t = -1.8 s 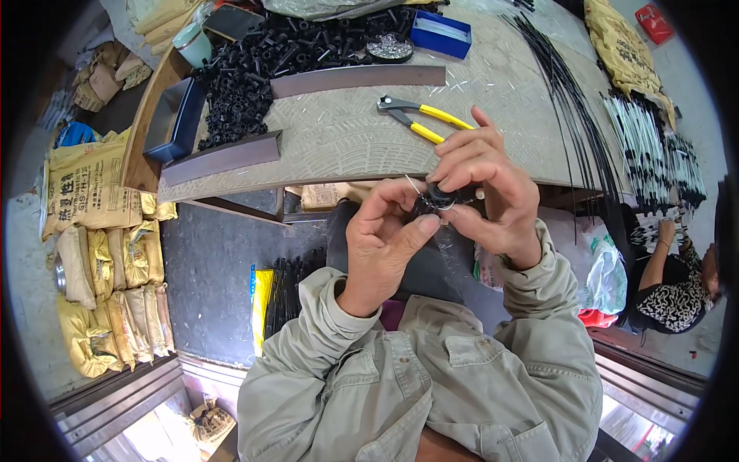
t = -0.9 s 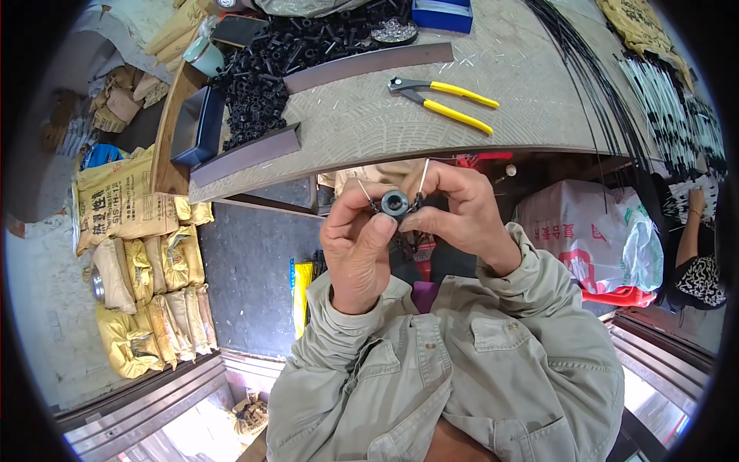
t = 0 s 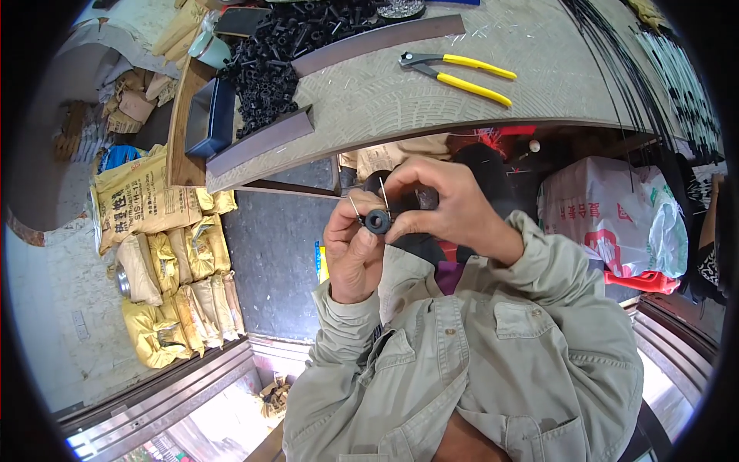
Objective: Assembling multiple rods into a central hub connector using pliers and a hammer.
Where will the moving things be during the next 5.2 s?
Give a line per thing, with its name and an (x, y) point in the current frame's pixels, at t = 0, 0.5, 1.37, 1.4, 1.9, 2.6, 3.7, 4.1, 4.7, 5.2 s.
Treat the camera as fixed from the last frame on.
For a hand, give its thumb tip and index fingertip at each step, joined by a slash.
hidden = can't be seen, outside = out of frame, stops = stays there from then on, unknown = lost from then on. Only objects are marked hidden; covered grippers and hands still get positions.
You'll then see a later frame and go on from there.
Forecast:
yellow-handled pliers: (455, 74) (455, 74) (455, 74) (455, 74) (441, 67) (451, 170) (472, 214) (475, 238) (472, 219) (449, 209)
black hub with wired-on rods: (378, 221) (374, 206) (370, 250) (372, 248) (373, 225) (356, 223) (404, 255) (403, 254) (404, 241) (371, 220)
left hand: (368, 235)/(373, 214) (365, 220)/(360, 192) (400, 256)/(381, 232) (409, 261)/(391, 238) (371, 236)/(396, 199) (342, 241)/(382, 214) (444, 286)/(429, 219) (433, 287)/(432, 226) (443, 270)/(428, 210) (371, 233)/(389, 187)
right hand: (391, 247)/(392, 205) (388, 214)/(389, 193) (402, 238)/(394, 230) (403, 238)/(395, 231) (443, 83)/(455, 65) (454, 142)/(422, 137) (506, 189)/(479, 175) (506, 274)/(477, 221) (500, 224)/(475, 193) (447, 224)/(448, 216)

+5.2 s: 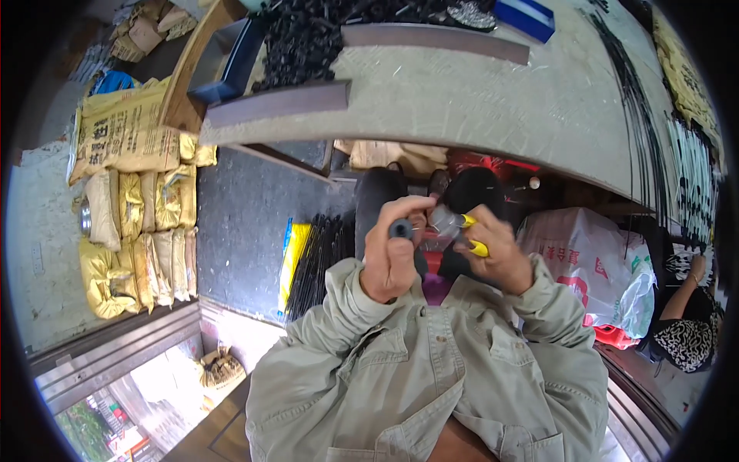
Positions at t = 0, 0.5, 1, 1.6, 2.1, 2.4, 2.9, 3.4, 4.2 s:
yellow-handled pliers: (462, 231) outside outside (544, 200) (541, 263) (534, 256) (449, 226) (453, 230) (475, 259)
black hub with wired-on rods: (401, 230) (380, 203) (367, 194) (429, 247) (435, 276) (425, 267) (361, 241) (374, 246) (384, 252)
left hand: (405, 247)/(422, 198) (371, 213)/(403, 185) (350, 203)/(386, 182) (417, 265)/(449, 230) (431, 303)/(450, 253) (419, 291)/(441, 247) (340, 259)/(391, 225) (363, 265)/(403, 218) (380, 260)/(414, 231)
right hand: (458, 247)/(461, 239) (479, 21)/(496, 17) (478, 23)/(476, 14) (462, 250)/(462, 234) (442, 276)/(455, 267) (444, 268)/(452, 258) (437, 232)/(434, 224) (495, 221)/(465, 181) (515, 296)/(484, 274)

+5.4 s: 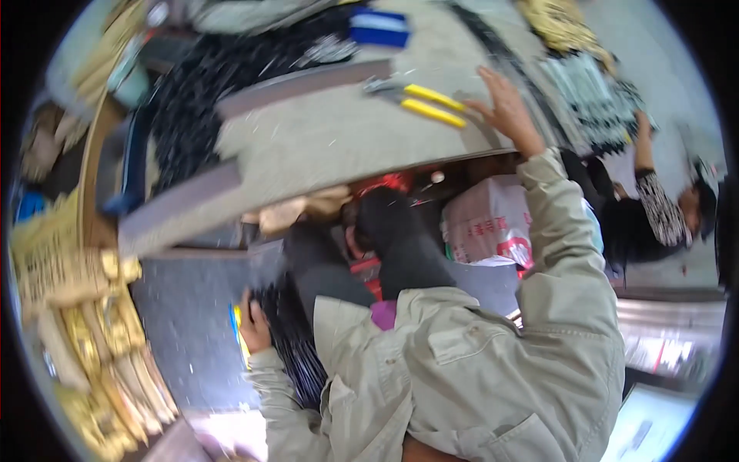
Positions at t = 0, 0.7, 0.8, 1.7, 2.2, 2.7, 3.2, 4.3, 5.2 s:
bunch of black umbrella ribs: (502, 64) (515, 64) (518, 65) (561, 26) outside (575, 3) outside (471, 43) (462, 23)
left hand: (257, 306)/(250, 294) (329, 257)/(311, 235) (336, 255)/(323, 233) (333, 253)/(328, 244) unknown
right hand: (471, 102)/(480, 69) (516, 83)/(525, 75) (520, 83)/(524, 79) (549, 21)/(552, 29) outside/(553, 5) outside outside (465, 75)/(432, 70) (455, 81)/(430, 83)

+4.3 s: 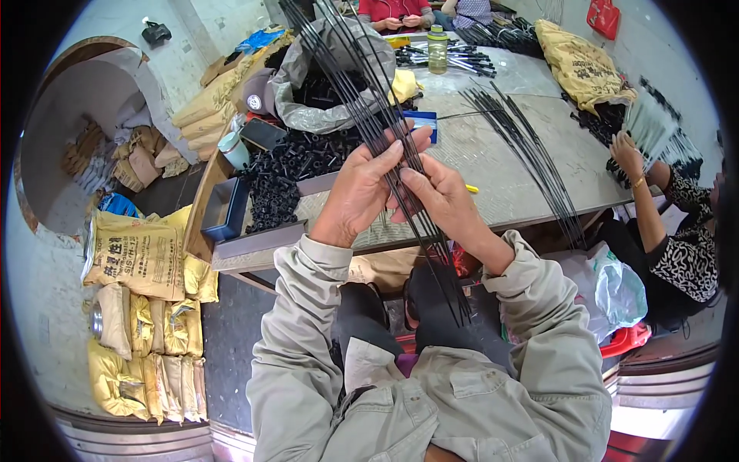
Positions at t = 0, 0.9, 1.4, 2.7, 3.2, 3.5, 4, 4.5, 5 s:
bunch of black umbrella ribs: (390, 156) (396, 143) (353, 147) (394, 173) (372, 208) (357, 221) (363, 231) (369, 220) (372, 220)
left hand: (399, 140)/(413, 122) (399, 133)/(409, 125) (374, 142)/(368, 124) (385, 194)/(379, 189) (358, 208)/(366, 196) (361, 184)/(371, 161) (362, 286)/(363, 225) (385, 255)/(382, 210) (370, 249)/(383, 212)
right hand: (408, 171)/(395, 171) (415, 175)/(407, 178) (510, 73)/(507, 68) (415, 214)/(402, 224) (396, 259)/(380, 262) (391, 278)/(376, 278) (377, 294)/(367, 296) (404, 292)/(403, 285) (422, 122)/(420, 122)

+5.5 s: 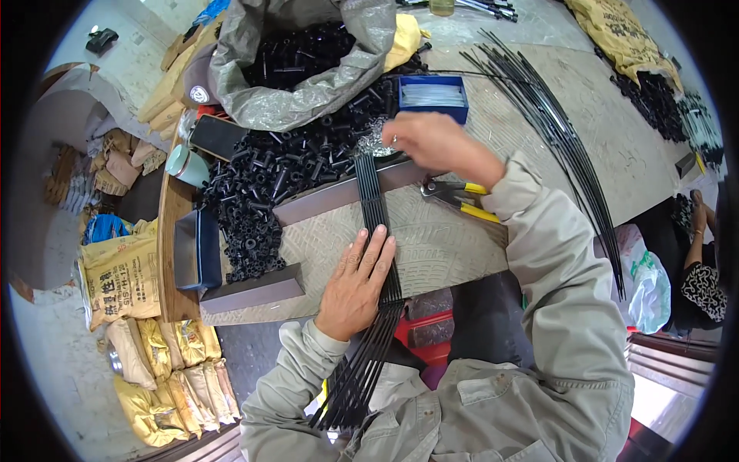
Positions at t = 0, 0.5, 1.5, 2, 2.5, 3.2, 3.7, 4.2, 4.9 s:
bunch of black umbrella ribs: (381, 260) (381, 268) (382, 266) (381, 264) (383, 264) (384, 266) (386, 287) stops
thin silver wire: (383, 143) (380, 151) (375, 154) (369, 155) (381, 147) hidden hidden (376, 174) (375, 174)
left hand: (377, 281)/(394, 241) (374, 280)/(389, 244) (370, 279)/(392, 243) (383, 283)/(391, 242) (403, 296)/(394, 244) (395, 286)/(393, 243) (417, 329)/(400, 267) stops
right hand: (404, 134)/(398, 132) (399, 150)/(386, 149) (392, 149)/(383, 150) (384, 148)/(380, 147) (404, 141)/(401, 139) (407, 108)/(404, 101) (419, 101)/(413, 98) (405, 155)/(395, 157) (412, 157)/(394, 160)

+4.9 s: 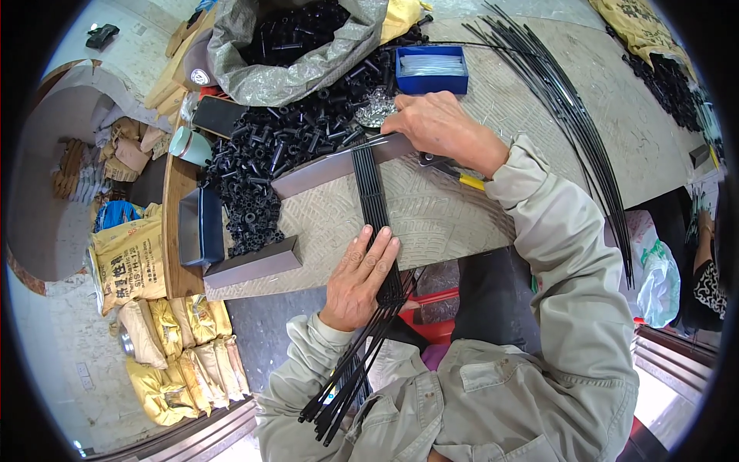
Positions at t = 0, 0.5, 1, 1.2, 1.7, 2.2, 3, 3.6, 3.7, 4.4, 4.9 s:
bunch of black umbrella ribs: (382, 260) (384, 258) (386, 259) (384, 259) (386, 257) (382, 240) (352, 318) (346, 307) (345, 302) (347, 313) (340, 329)
thin silver wire: (367, 142) (366, 141) (367, 144) (362, 143) (344, 138) stops
thin silver wire: hidden hidden hidden hidden hidden hidden (394, 328) (366, 296) (363, 285) (374, 322) (355, 336)
left hand: (414, 301)/(397, 242) (414, 301)/(397, 241) (416, 301)/(398, 240) (415, 301)/(396, 239) (417, 302)/(399, 239) (408, 273)/(392, 221) (383, 326)/(380, 269) (364, 297)/(377, 265) (362, 289)/(373, 258) (383, 318)/(391, 282) (396, 328)/(392, 292)
right hand: (410, 127)/(391, 130) (398, 128)/(388, 128) (393, 130)/(386, 128) (391, 128)/(383, 126) (392, 124)/(391, 122) (435, 60)/(434, 60) (440, 329)/(417, 349) (424, 289)/(368, 310) (432, 276)/(365, 299) (430, 306)/(378, 335) (407, 327)/(352, 345)

